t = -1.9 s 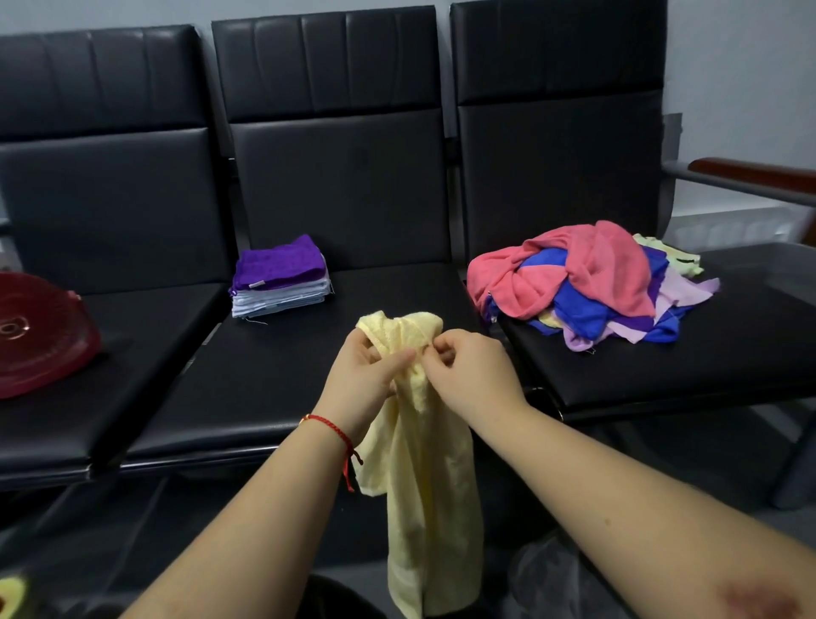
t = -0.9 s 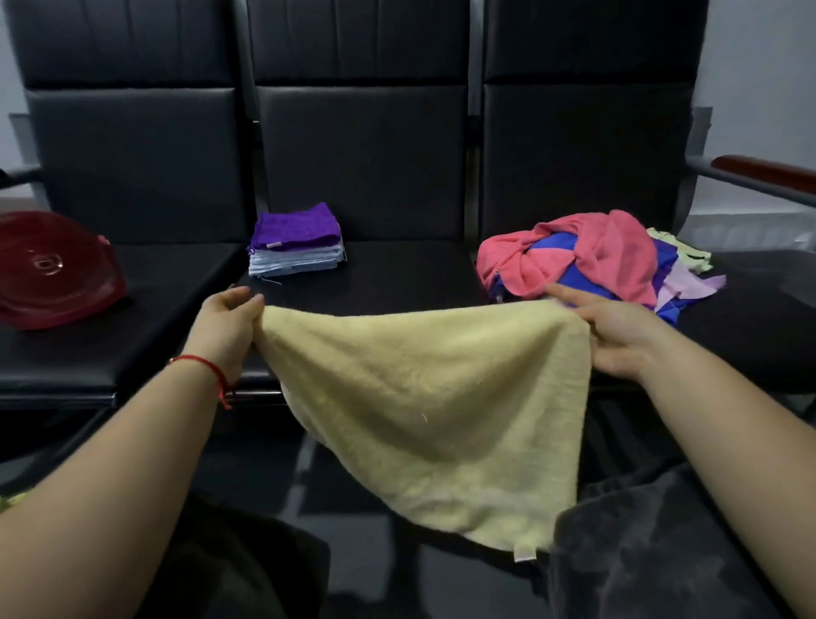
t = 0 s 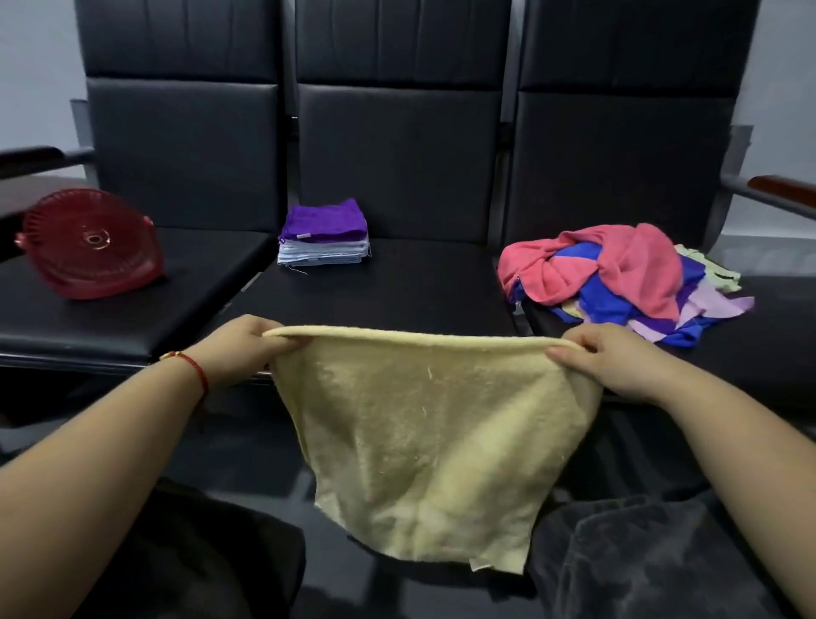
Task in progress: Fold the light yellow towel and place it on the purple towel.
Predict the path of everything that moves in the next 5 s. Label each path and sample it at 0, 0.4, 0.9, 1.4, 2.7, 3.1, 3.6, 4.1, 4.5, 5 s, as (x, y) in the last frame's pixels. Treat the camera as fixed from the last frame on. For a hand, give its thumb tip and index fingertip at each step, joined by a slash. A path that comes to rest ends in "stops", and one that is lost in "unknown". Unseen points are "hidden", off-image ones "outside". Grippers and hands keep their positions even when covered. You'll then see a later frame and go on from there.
light yellow towel: (431, 434) (414, 402) (394, 362) (398, 334) (396, 331) (388, 322) (390, 313) (392, 312) (390, 309) (378, 303)
left hand: (303, 340)/(302, 354) (296, 319)/(298, 353) (349, 304)/(333, 277) (361, 275)/(343, 265) (305, 335)/(291, 324) (349, 341)/(320, 317) (347, 334)/(320, 318) (303, 361)/(282, 376) (305, 347)/(304, 352) (261, 333)/(272, 324)
right hand: (547, 351)/(557, 363) (524, 315)/(535, 336) (441, 304)/(470, 275) (434, 273)/(444, 256) (490, 336)/(516, 314) (442, 339)/(466, 316) (455, 332)/(489, 308) (511, 356)/(521, 358) (513, 345)/(516, 346) (479, 330)/(483, 335)

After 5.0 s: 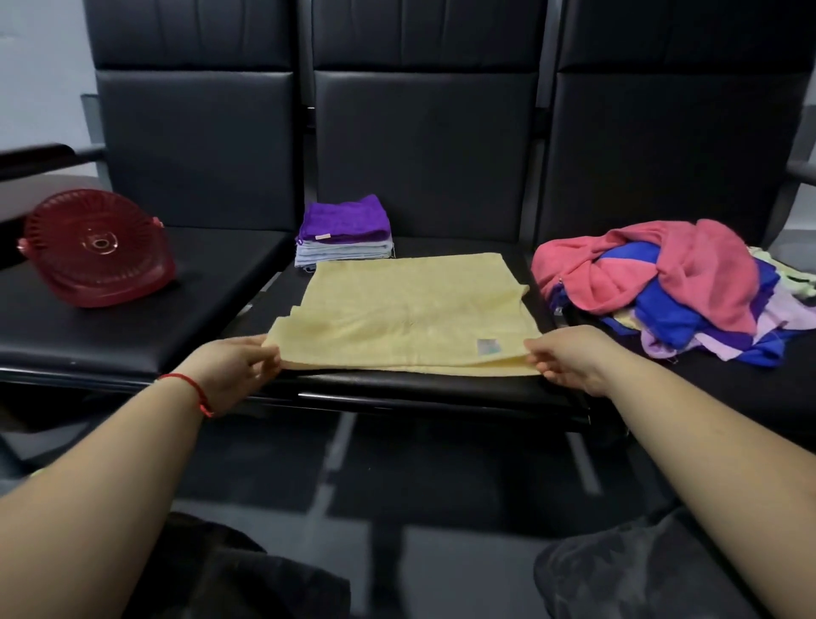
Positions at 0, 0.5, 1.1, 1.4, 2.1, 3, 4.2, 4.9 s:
light yellow towel: (408, 316) (413, 318) (414, 317) (413, 317) (418, 315) (451, 423) (434, 380) (421, 337)
left hand: (279, 351)/(290, 341) (294, 359)/(298, 353) (292, 347)/(295, 348) (300, 347)/(301, 350) (296, 346)/(298, 351) (221, 211)/(227, 204) (305, 308)/(311, 286) (317, 235)/(320, 226)
right hand: (523, 346)/(529, 353) (529, 347)/(536, 350) (545, 351)/(545, 358) (545, 350)/(545, 359) (562, 329)/(553, 318) (655, 191)/(630, 197) (550, 299)/(543, 288) (511, 237)/(506, 228)

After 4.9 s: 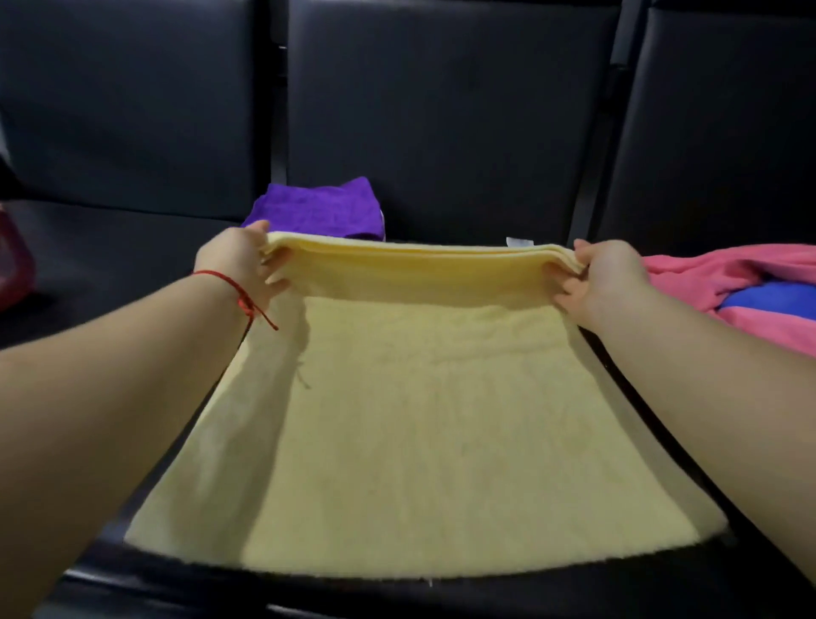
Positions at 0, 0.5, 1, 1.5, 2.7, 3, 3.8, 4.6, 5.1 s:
light yellow towel: (421, 408) (429, 411) (445, 489) (444, 479) (321, 559) (290, 542) (307, 582) (304, 336) (311, 173)
left hand: (264, 237)/(272, 222) (219, 265)/(233, 249) (166, 444)/(202, 400) (170, 535)/(174, 550) (228, 515)/(219, 553) (194, 548)/(207, 566) (219, 571)/(273, 447) (245, 339)/(250, 278) (269, 177)/(271, 144)
right hand: (574, 258)/(564, 242) (621, 293)/(604, 263) (693, 445)/(677, 415) (694, 498)/(674, 492) (373, 352)/(412, 317) (123, 587)/(164, 589) (410, 551)/(433, 417) (395, 334)/(392, 252) (369, 178)/(370, 140)

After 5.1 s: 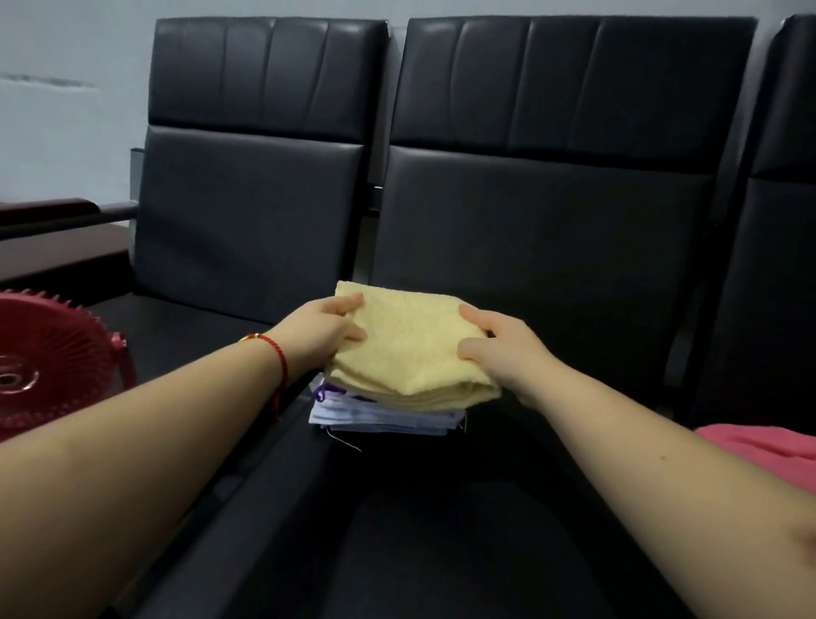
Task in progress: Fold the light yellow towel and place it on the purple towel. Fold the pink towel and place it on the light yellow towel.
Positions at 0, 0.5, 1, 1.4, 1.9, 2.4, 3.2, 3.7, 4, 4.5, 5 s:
light yellow towel: (408, 345) (398, 353) (332, 447) (223, 612) (199, 594) stops
pink towel: (765, 451) (765, 451) (765, 451) (765, 451) (765, 451) (765, 451) (738, 470) (571, 618) (541, 613) outside outside
stack of folded purple and pale blue towels: (386, 411) (387, 418) (314, 542) outside outside stops
left hand: (363, 334)/(366, 296) (353, 362)/(358, 339) (252, 472)/(275, 424) outside/(134, 561) outside outside outside outside outside outside outside
right hand: (461, 346)/(462, 300) (439, 369)/(441, 347) (387, 478)/(403, 433) outside/(331, 588) outside outside outside unknown

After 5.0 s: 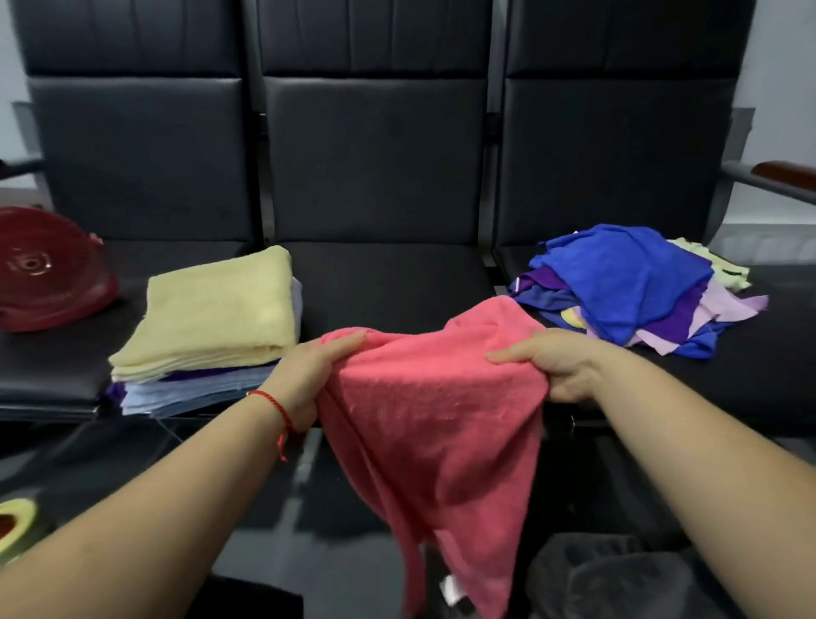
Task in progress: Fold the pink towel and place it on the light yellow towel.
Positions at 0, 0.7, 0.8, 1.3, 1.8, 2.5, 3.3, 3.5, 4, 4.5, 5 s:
pink towel: (446, 428) (460, 425) (453, 419) (445, 423) (449, 419) (462, 340) (446, 403) (432, 448) (419, 409) (418, 394) (430, 389)
left hand: (368, 338)/(378, 342) (316, 319)/(327, 301) (314, 324)/(334, 309) (319, 333)/(331, 327) (324, 376)/(343, 332) (259, 224)/(293, 247) (350, 321)/(355, 307) (349, 348)/(349, 323) (354, 311)/(324, 282) (357, 295)/(337, 274) (409, 315)/(392, 298)
right hand: (479, 364)/(474, 360) (563, 368)/(536, 334) (558, 351)/(542, 344) (582, 449)/(550, 406) (613, 355)/(618, 366) (722, 211)/(664, 240) (569, 333)/(554, 331) (509, 363)/(507, 330) (455, 309)/(470, 275) (444, 284)/(449, 268) (436, 299)/(448, 296)

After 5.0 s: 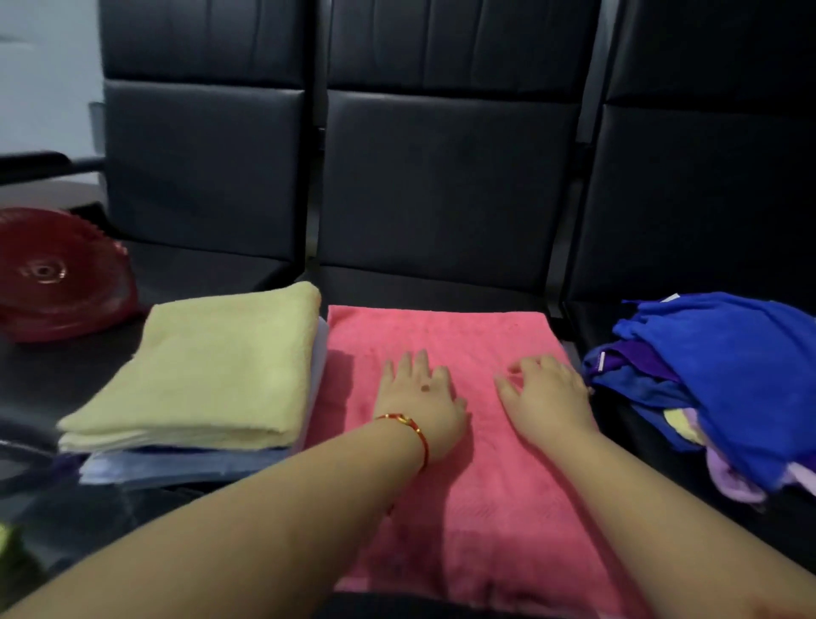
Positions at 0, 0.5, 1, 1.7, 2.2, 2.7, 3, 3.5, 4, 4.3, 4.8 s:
light yellow towel: (207, 368) (207, 368) (207, 368) (207, 368) (207, 368) (207, 368) (214, 344) (203, 346) stops
pink towel: (465, 447) (454, 443) (451, 392) (442, 394) (453, 413) (450, 405) (447, 405) (448, 409) (454, 417) (460, 420) (460, 395)
stack of folded purple and pale blue towels: (198, 459) (198, 459) (198, 459) (198, 459) (198, 459) (198, 459) (197, 422) (182, 425) stops
left hand: (459, 392)/(439, 363) (442, 478)/(382, 411) (444, 396)/(382, 357) (424, 466)/(392, 422) (354, 485)/(322, 492) (251, 458)/(224, 469) (223, 430)/(198, 433) (280, 469)/(254, 509) (321, 493)/(311, 511) (333, 475)/(338, 491) (343, 370)/(371, 368)
right hand: (496, 372)/(510, 366) (494, 466)/(525, 420) (479, 401)/(505, 372) (521, 444)/(528, 424) (596, 485)/(603, 490) (570, 479)/(595, 484) (570, 481)/(595, 488) (592, 498)/(594, 508) (595, 509)/(599, 500) (619, 464)/(633, 469) (604, 392)/(615, 393)

